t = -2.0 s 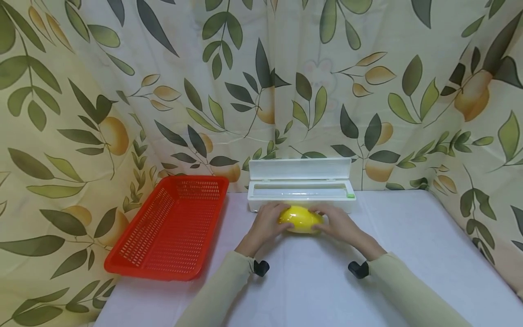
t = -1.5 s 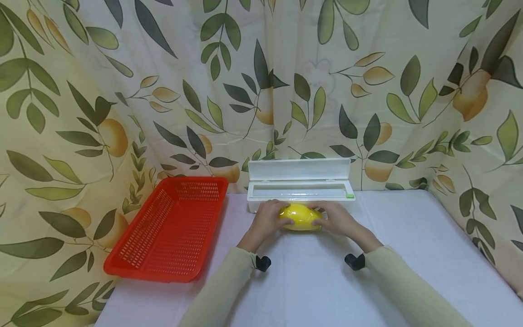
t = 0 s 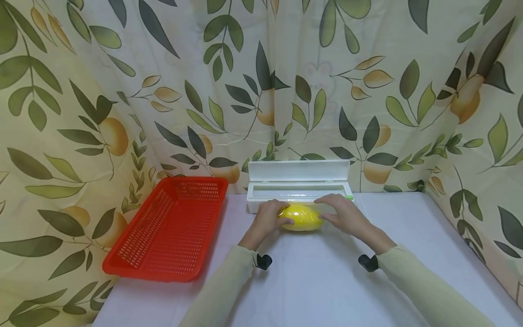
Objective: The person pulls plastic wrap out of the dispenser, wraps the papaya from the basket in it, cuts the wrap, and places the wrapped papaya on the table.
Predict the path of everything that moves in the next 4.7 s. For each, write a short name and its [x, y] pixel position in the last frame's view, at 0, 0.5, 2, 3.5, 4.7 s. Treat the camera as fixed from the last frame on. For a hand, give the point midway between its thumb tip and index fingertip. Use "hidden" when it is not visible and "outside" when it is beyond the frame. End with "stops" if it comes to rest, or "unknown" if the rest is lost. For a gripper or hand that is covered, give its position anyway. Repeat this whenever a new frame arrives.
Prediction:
clear plastic wrap sheet: [301, 215] [302, 216] [302, 215] [312, 220] [312, 220]
left hand: [300, 213] [300, 213] [301, 215] [322, 203] [360, 198]
right hand: [326, 209] [339, 199] [352, 196] [353, 197] [355, 198]

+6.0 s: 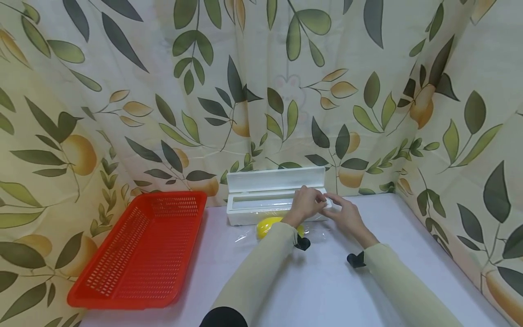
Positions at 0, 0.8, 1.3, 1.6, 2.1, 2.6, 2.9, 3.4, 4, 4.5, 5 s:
clear plastic wrap sheet: [274, 225] [274, 225] [274, 225] [274, 225] [274, 225] [274, 225] [274, 225] [278, 232] [276, 233] [277, 239] [277, 240]
left hand: [335, 202] [309, 204] [269, 206] [253, 207] [242, 207] [242, 206] [246, 207] [250, 209] [249, 211] [249, 213] [247, 222]
right hand: [332, 202] [331, 202] [330, 201] [330, 201] [330, 201] [330, 201] [328, 202] [329, 208] [329, 211] [331, 215] [335, 223]

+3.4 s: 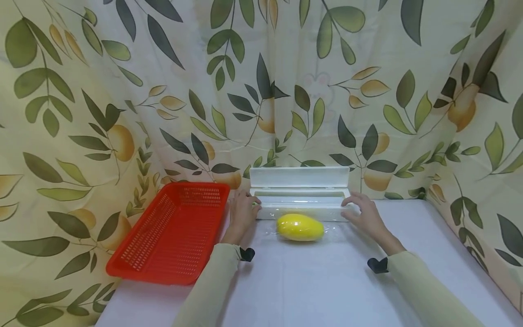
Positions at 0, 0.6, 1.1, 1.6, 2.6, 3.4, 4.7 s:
clear plastic wrap sheet: [302, 223] [301, 224] [302, 229] [302, 230] [301, 235] [301, 240] [303, 243]
left hand: [271, 204] [270, 206] [269, 208] [268, 216] [266, 236] [270, 246] [272, 243]
right hand: [351, 209] [351, 212] [353, 216] [357, 225] [360, 239] [355, 251] [358, 255]

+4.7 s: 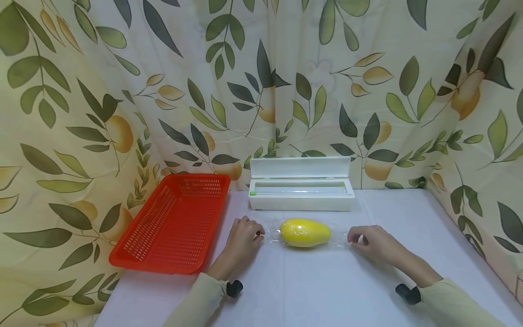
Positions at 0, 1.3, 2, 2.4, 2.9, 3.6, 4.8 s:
clear plastic wrap sheet: [306, 233] [304, 228] [306, 227] [307, 230] [306, 239] [303, 251] [303, 250]
left hand: [274, 234] [297, 227] [310, 226] [307, 226] [305, 229] [305, 238] [305, 253]
right hand: [359, 245] [327, 213] [314, 218] [314, 221] [316, 223] [318, 237] [320, 249]

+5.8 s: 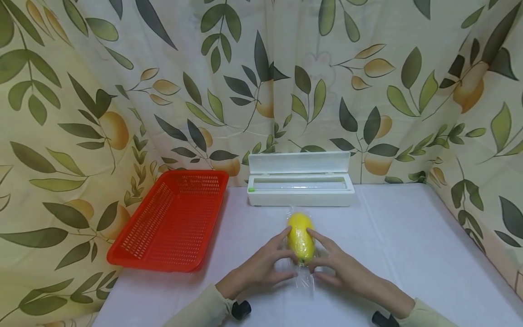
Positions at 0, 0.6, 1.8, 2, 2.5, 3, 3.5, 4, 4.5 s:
left hand: [306, 270] [310, 264] [302, 241] [305, 238] [309, 245] [310, 243] [310, 230] [310, 230] [308, 238]
right hand: [321, 275] [323, 259] [320, 238] [321, 243] [320, 245] [319, 245] [316, 238] [316, 237] [319, 245]

